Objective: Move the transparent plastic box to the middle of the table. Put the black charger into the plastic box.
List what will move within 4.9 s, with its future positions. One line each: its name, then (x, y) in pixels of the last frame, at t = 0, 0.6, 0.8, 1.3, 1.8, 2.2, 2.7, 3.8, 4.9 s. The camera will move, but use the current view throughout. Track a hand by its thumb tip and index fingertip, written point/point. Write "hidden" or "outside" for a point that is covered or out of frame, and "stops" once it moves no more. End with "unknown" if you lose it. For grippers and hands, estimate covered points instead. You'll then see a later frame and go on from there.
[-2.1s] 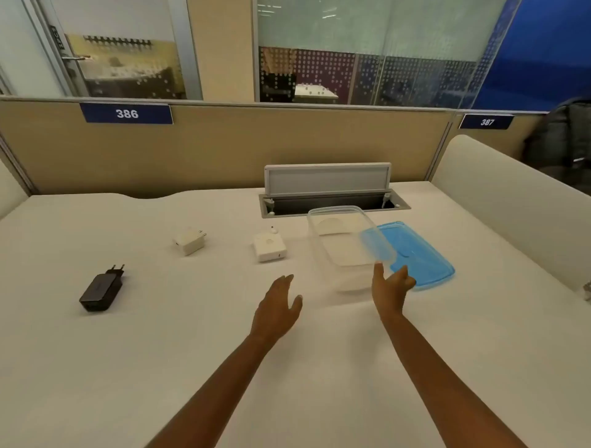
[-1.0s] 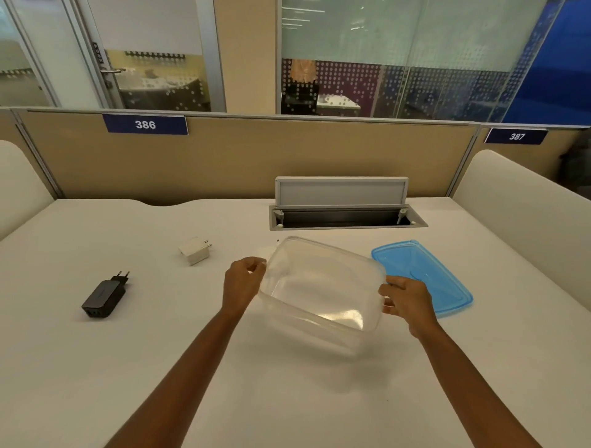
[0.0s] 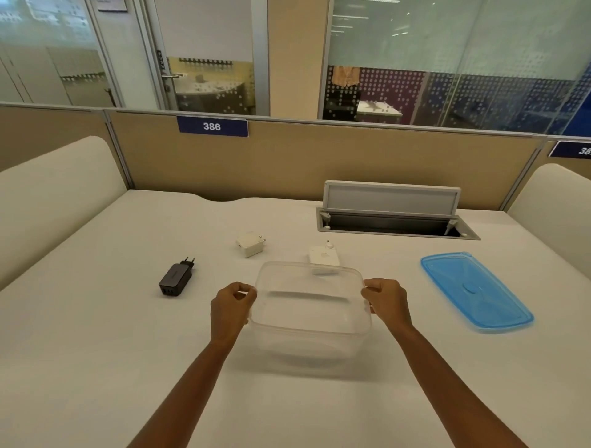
black charger: (176, 278) (176, 278) (176, 278) (176, 278) (173, 274) (176, 282) (232, 264) (274, 304) (270, 304)
left hand: (252, 289)/(255, 292) (189, 301)/(197, 298) (169, 319)/(160, 305) (146, 302)/(143, 285) (150, 296)/(146, 279) (151, 296)/(147, 281) (174, 306)/(168, 302) (249, 318)/(268, 259) (257, 265)/(266, 256)
right hand: (365, 291)/(367, 282) (289, 271)/(286, 262) (220, 298)/(217, 296) (159, 308)/(196, 285) (155, 276)/(196, 257) (165, 279)/(180, 281) (226, 259)/(238, 261) (260, 308)/(277, 304) (310, 251)/(332, 244)

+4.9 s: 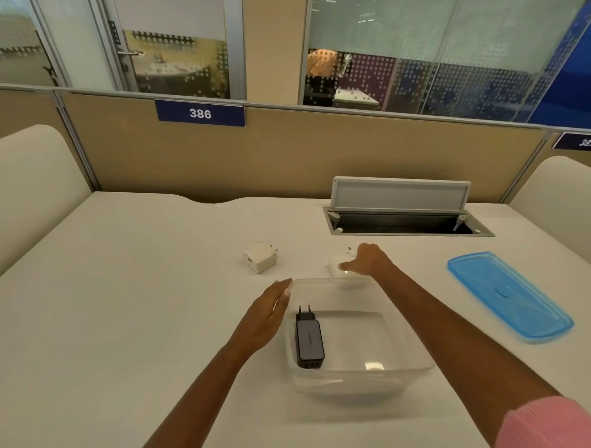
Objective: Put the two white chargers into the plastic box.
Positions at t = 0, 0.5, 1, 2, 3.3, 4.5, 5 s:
large white square charger: (344, 264) (342, 263) (369, 243) (353, 332) (346, 334) stops
small white charger: (260, 257) (260, 257) (260, 257) (260, 257) (260, 257) (277, 239) (366, 261)
left hand: (288, 291)/(292, 276) (307, 302)/(299, 267) (329, 364)/(307, 276) (322, 366)/(312, 279) (281, 273)/(269, 253) (288, 249)/(265, 218) (369, 284)/(364, 226)
right hand: (338, 264)/(358, 252) (331, 270)/(354, 260) (360, 260)/(378, 229) (334, 337)/(357, 320) (331, 280)/(343, 266) (341, 278)/(348, 245) (366, 284)/(358, 230)

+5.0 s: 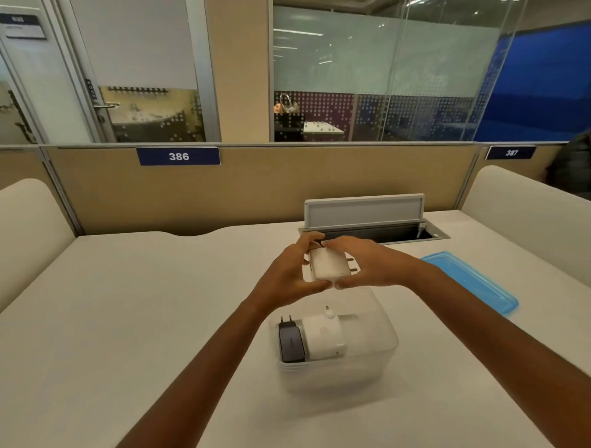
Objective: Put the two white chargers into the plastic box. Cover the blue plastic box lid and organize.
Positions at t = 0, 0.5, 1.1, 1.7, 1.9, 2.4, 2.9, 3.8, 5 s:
small white charger: (329, 264) (343, 299) (354, 319) (359, 329) (360, 332) (359, 331) (356, 332) (355, 327) (355, 327)
left hand: (333, 283)/(324, 235) (349, 318)/(343, 269) (287, 296)/(273, 272) (287, 304)/(274, 281) (286, 305)/(273, 282) (286, 305)/(273, 284) (273, 308)/(271, 284) (299, 297)/(283, 272) (443, 330)/(423, 307)
right hand: (330, 282)/(321, 240) (335, 321)/(339, 275) (367, 318)/(332, 303) (370, 313)/(335, 320) (373, 315)/(335, 318) (368, 312)/(339, 304) (364, 336)/(354, 315) (363, 308)/(356, 294) (480, 323)/(478, 308)

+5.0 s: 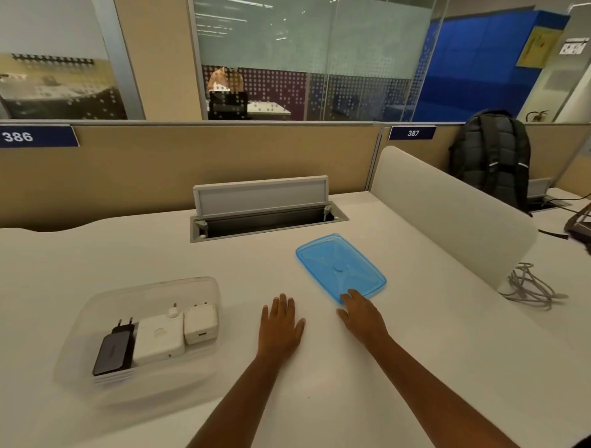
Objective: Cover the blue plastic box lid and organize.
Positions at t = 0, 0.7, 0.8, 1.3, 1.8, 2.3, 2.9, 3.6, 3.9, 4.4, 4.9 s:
blue plastic lid: (340, 268) (321, 249) (309, 241) (224, 251) (164, 304) (170, 310) (170, 315) (166, 314) (164, 314) (165, 317) (170, 317)
left hand: (300, 316)/(289, 294) (300, 275)/(284, 256) (288, 262)/(271, 242) (138, 254)/(145, 248) (72, 309)/(75, 319) (84, 313)/(77, 328) (74, 327)/(76, 337) (72, 350)/(76, 340) (70, 352)/(73, 345) (66, 360)/(70, 352) (87, 309)/(75, 320)
right hand: (339, 306)/(343, 290) (352, 245)/(350, 237) (348, 228)/(348, 216) (267, 201)/(264, 199) (204, 268)/(221, 256) (210, 276)/(222, 272) (213, 280)/(221, 280) (210, 305)/(215, 323) (212, 324)/(217, 331) (213, 332)/(222, 330) (209, 291)/(211, 298)

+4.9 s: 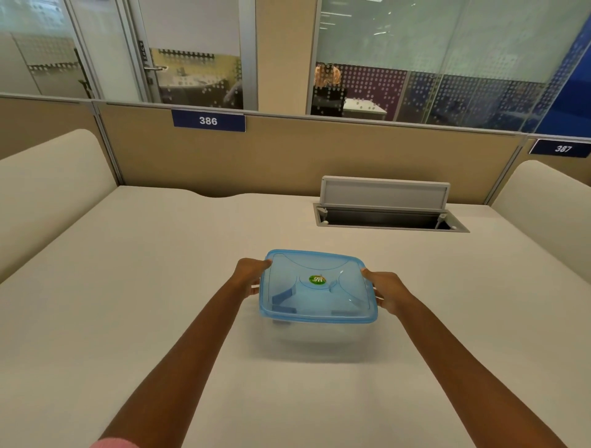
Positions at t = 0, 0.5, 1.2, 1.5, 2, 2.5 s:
left hand: (274, 263)/(270, 268) (278, 250)/(272, 257) (271, 249)/(266, 264) (264, 265)/(259, 277) (265, 268)/(259, 279) (308, 279)/(294, 258)
right hand: (360, 270)/(358, 277) (353, 256)/(356, 271) (357, 259)/(356, 277) (367, 276)/(367, 284) (370, 277)/(366, 297) (328, 279)/(335, 259)

